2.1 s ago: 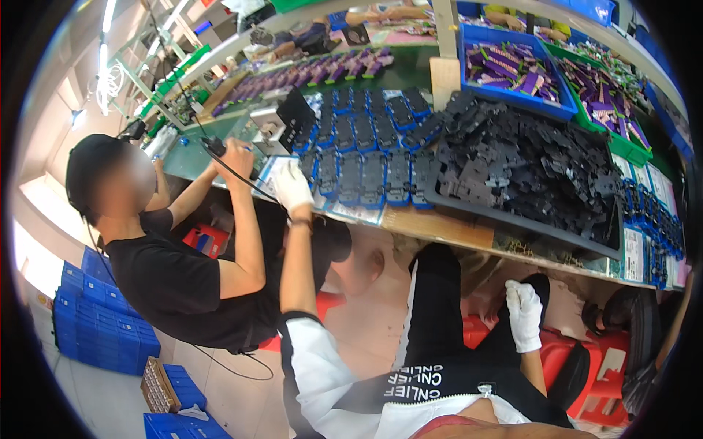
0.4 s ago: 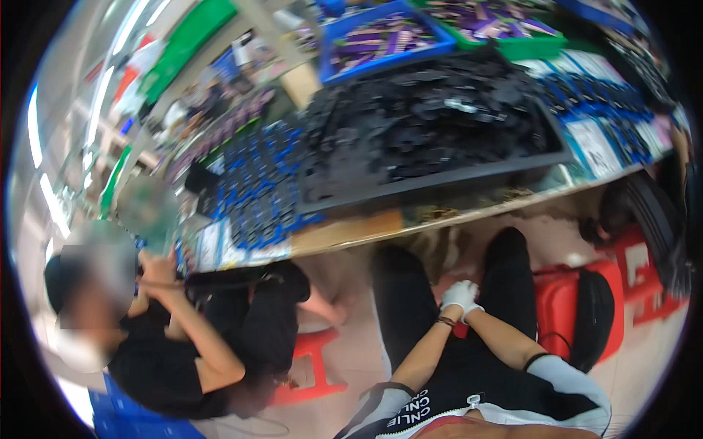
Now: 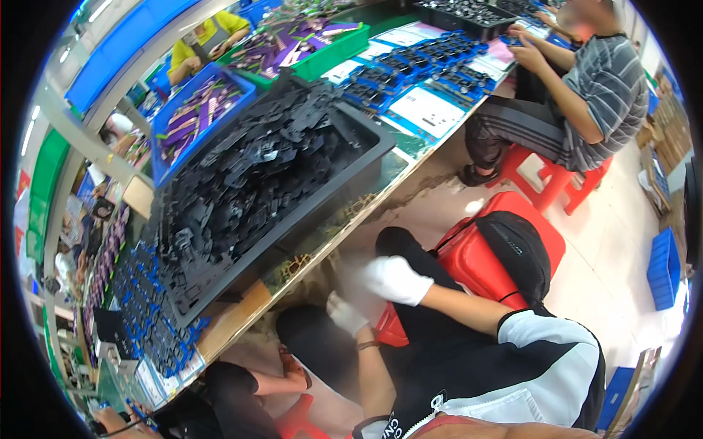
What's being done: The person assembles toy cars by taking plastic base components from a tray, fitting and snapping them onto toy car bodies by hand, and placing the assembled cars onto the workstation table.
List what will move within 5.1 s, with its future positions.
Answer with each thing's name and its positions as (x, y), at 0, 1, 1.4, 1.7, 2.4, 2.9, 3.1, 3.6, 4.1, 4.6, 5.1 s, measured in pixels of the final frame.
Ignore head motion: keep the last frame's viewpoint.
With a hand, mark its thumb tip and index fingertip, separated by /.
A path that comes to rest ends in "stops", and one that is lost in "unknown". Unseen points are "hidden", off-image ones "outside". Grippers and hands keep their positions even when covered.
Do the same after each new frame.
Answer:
blue toy car body: hidden (448, 119) (248, 366) (231, 381) (232, 386) (237, 397) (232, 398) (226, 397) (239, 373) stops
black plastic base plate: hidden hidden hidden hidden (263, 188) (253, 217) (249, 216) (259, 211) (250, 365) (253, 360) (266, 354)
left hand: (336, 294)/(341, 290) (347, 273)/(356, 253) (276, 342)/(284, 294) (262, 360)/(263, 318) (260, 354)/(268, 311) (261, 358)/(272, 314) (259, 355)/(268, 314) (255, 358)/(263, 316) (268, 345)/(272, 308) (275, 346)/(276, 313) (269, 336)/(270, 311)
right hand: (375, 281)/(378, 279) (481, 146)/(483, 141) (367, 330)/(359, 312) (273, 174)/(266, 148) (267, 158)/(266, 139) (273, 214)/(247, 193) (273, 214)/(246, 198) (276, 211)/(256, 197) (305, 345)/(265, 331) (304, 341)/(271, 327) (309, 314)/(303, 298)

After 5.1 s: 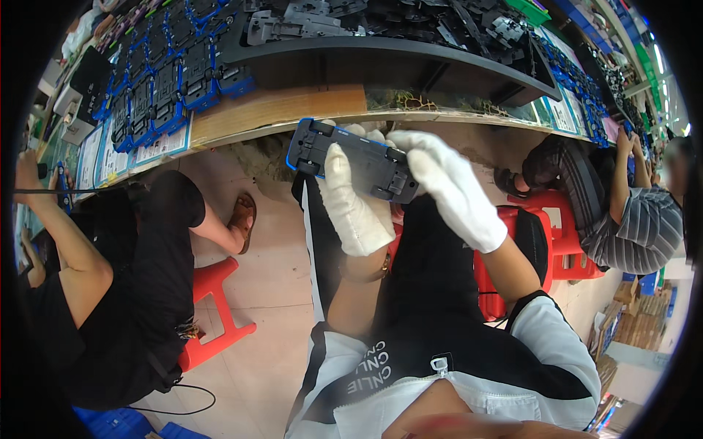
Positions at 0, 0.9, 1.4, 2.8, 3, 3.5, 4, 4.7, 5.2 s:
blue toy car body: (354, 161) (357, 164) (301, 189) (109, 141) stops
black plastic base plate: (355, 162) (360, 166) (297, 193) (109, 139) stops
blue toy car body: hidden hidden hidden (589, 118) (594, 130) (494, 117) (381, 156) (373, 164) (372, 165)
left hand: (326, 154)/(337, 129) (331, 158)/(329, 131) (253, 187)/(277, 160) (207, 147)/(208, 129) (318, 126)/(326, 117) (412, 140)/(446, 101) (357, 145)/(342, 122) (335, 152)/(347, 125) (346, 147)/(350, 126)
right hand: (419, 155)/(403, 138) (413, 171)/(391, 146) (415, 191)/(406, 155) (583, 126)/(595, 129) (584, 131)/(589, 134) (525, 170)/(533, 154) (483, 123)/(490, 105) outside (480, 81)/(472, 35)

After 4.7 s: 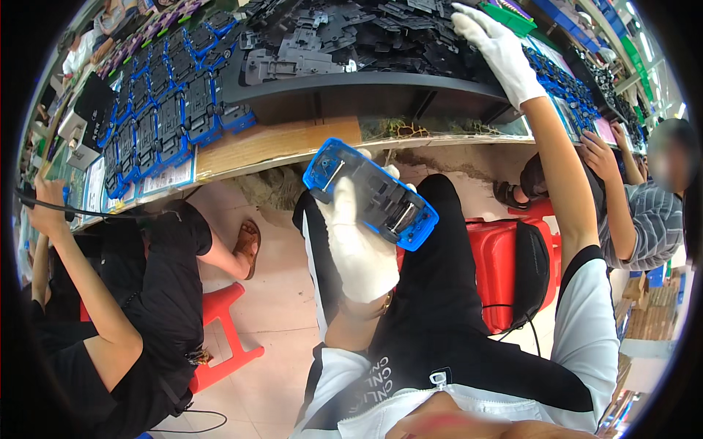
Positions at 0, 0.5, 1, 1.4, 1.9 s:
blue toy car body: (370, 194) (370, 195) (387, 187) stops
black plastic base plate: hidden (468, 87) (402, 154) (410, 155) (418, 152)
left hand: (335, 185)/(345, 158) (345, 179)/(348, 159) (367, 177)/(355, 152) (374, 178)/(361, 156) (379, 174)/(370, 156)
right hand: (458, 20)/(455, 6) (467, 109)/(457, 65) (391, 177)/(382, 154) (394, 182)/(385, 164) (403, 170)/(395, 154)

